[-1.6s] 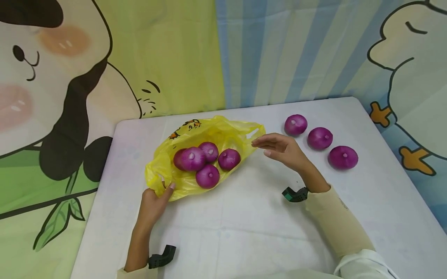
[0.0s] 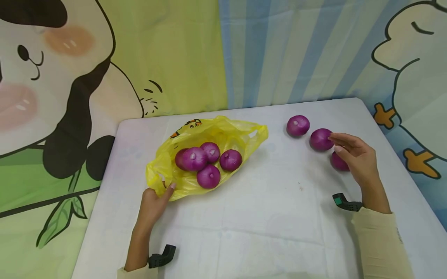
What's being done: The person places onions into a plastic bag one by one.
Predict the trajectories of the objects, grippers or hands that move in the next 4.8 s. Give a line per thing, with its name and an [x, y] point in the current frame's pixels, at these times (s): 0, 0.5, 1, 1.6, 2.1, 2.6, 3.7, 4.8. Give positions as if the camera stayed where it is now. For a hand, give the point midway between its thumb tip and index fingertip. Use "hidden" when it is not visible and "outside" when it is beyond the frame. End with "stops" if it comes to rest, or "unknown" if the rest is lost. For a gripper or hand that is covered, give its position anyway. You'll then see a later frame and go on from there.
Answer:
purple onion: [340, 161] [340, 161] [340, 161] [347, 158] [342, 156] [341, 150] [320, 147] [284, 135]
right hand: [335, 141] [354, 139] [362, 141] [347, 148] [345, 146] [345, 140] [320, 133] [287, 121]

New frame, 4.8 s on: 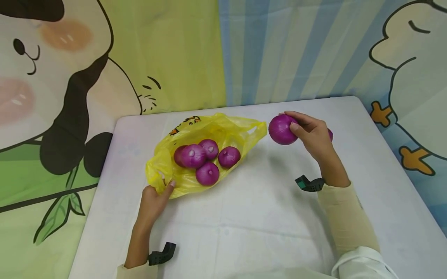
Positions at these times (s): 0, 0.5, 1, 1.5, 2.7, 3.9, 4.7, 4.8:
purple onion: [284, 129] [269, 127] [263, 122] [253, 122] [217, 134] [215, 134] [221, 134] [221, 134]
right hand: [286, 118] [271, 115] [266, 110] [254, 110] [214, 124] [210, 127] [214, 129] [214, 130]

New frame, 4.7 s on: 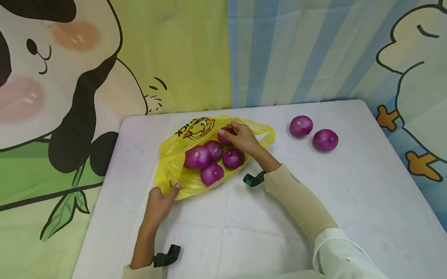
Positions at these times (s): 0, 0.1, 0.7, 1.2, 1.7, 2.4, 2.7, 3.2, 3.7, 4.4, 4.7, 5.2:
right hand: [219, 131] [219, 131] [220, 132] [231, 131] [249, 127] [283, 121] [296, 122] [327, 120] [338, 120] [338, 124] [333, 126] [323, 132]

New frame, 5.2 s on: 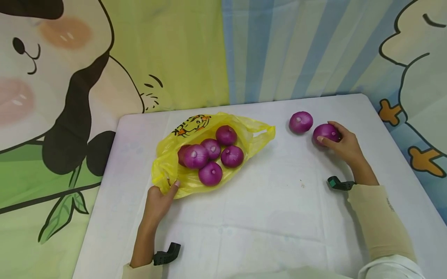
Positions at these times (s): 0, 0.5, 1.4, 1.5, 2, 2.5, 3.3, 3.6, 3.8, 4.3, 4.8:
purple onion: [326, 136] [326, 127] [310, 126] [306, 127] [291, 127] [274, 128] [259, 127] [259, 127] [254, 130] [242, 131] [228, 136]
right hand: [324, 128] [324, 119] [306, 117] [302, 118] [286, 119] [270, 121] [255, 121] [255, 119] [250, 122] [239, 123] [225, 130]

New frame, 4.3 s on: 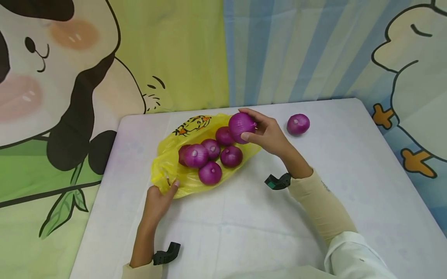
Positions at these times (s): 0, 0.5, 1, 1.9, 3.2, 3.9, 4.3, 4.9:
purple onion: [242, 128] [228, 133] [222, 139] [219, 146] [217, 152] stops
right hand: [239, 122] [225, 129] [217, 135] [213, 140] [225, 139] [233, 136] [247, 132] [267, 128]

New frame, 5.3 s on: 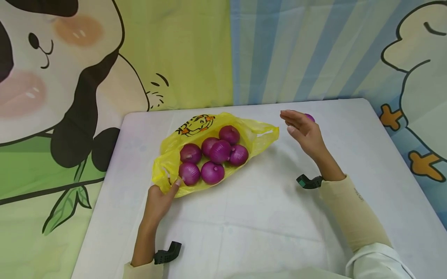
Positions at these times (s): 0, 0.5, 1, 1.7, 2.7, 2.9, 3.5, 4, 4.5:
purple onion: [309, 119] [309, 119] [309, 119] [309, 119] [302, 122] [303, 119] [299, 111] [298, 107] [290, 109]
right hand: [286, 120] [300, 117] [310, 114] [311, 111] [302, 117] [303, 115] [300, 108] [296, 104] [286, 105]

